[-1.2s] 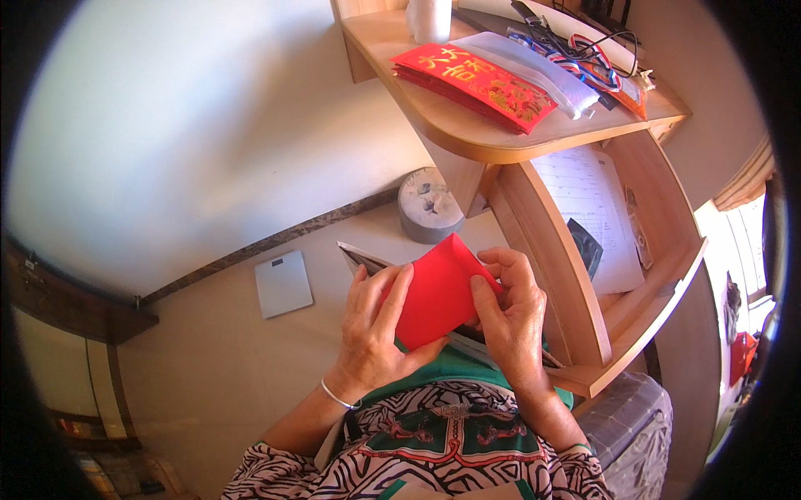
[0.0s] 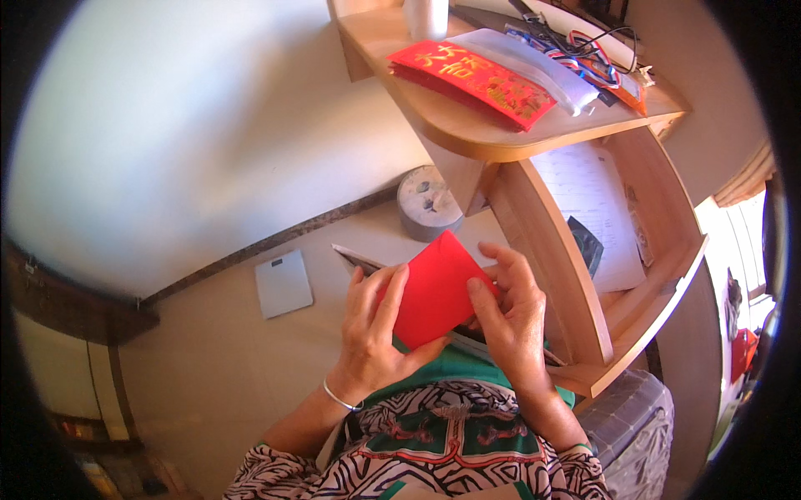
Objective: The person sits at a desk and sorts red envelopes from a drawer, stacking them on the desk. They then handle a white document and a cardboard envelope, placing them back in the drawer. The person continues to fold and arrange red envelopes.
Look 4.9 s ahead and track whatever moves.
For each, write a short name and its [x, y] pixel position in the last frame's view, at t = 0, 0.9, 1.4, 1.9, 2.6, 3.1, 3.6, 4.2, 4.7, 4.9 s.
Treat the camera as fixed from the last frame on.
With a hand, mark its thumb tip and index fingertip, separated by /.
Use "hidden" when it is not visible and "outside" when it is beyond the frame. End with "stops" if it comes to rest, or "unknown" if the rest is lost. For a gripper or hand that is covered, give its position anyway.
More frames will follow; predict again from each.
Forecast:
plain red envelope: [438, 287] [644, 148] [610, 110] [585, 87] [607, 114] [563, 92] [573, 94] stops
black sachet with white text: [584, 245] [584, 245] [584, 245] [584, 245] [584, 245] [584, 245] [584, 245] [581, 264] [634, 212] [634, 205]
large cardboard envelope: [457, 335] [446, 311] stops
translucent zip pouch: [529, 66] [529, 66] [529, 66] [507, 53] stops
left hand: [443, 338]/[404, 266] [419, 313]/[409, 297] [412, 312]/[403, 295] [410, 311]/[401, 294] [410, 309]/[399, 295] [403, 309]/[398, 294] [406, 308]/[400, 295] stops
right hand: [469, 285]/[475, 268] [664, 158]/[663, 145] [630, 113]/[631, 100] [608, 86]/[611, 74] [627, 120]/[624, 109] [561, 92]/[577, 80] [583, 236]/[581, 206] [579, 264]/[578, 242] [623, 220]/[619, 213] [624, 214]/[617, 209]

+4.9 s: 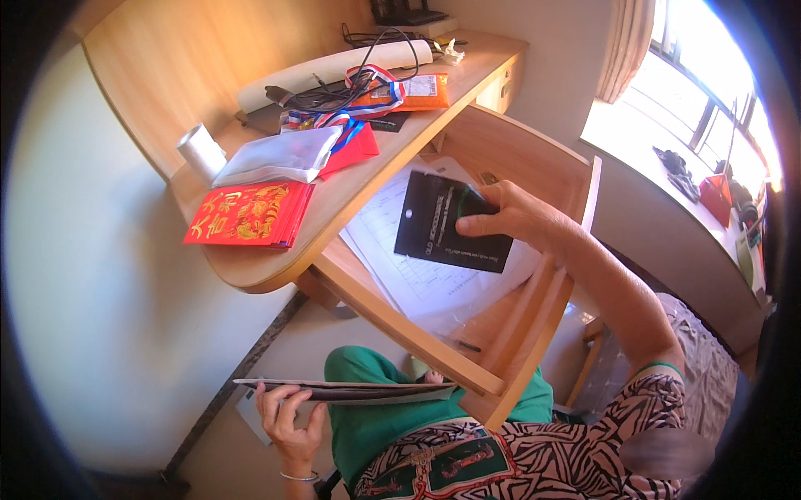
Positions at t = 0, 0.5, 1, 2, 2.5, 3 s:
black sachet with white text: [453, 222] [431, 240] [412, 278] [486, 77] [455, 79] [457, 79]
left hand: [321, 404]/[307, 398] [328, 411]/[317, 410] [327, 409]/[319, 409] [314, 408]/[307, 405] stops
right hand: [460, 230]/[458, 223] [449, 244]/[442, 243] [442, 288]/[449, 279] [497, 79]/[497, 82] [477, 95]/[480, 98] [443, 203]/[469, 207]

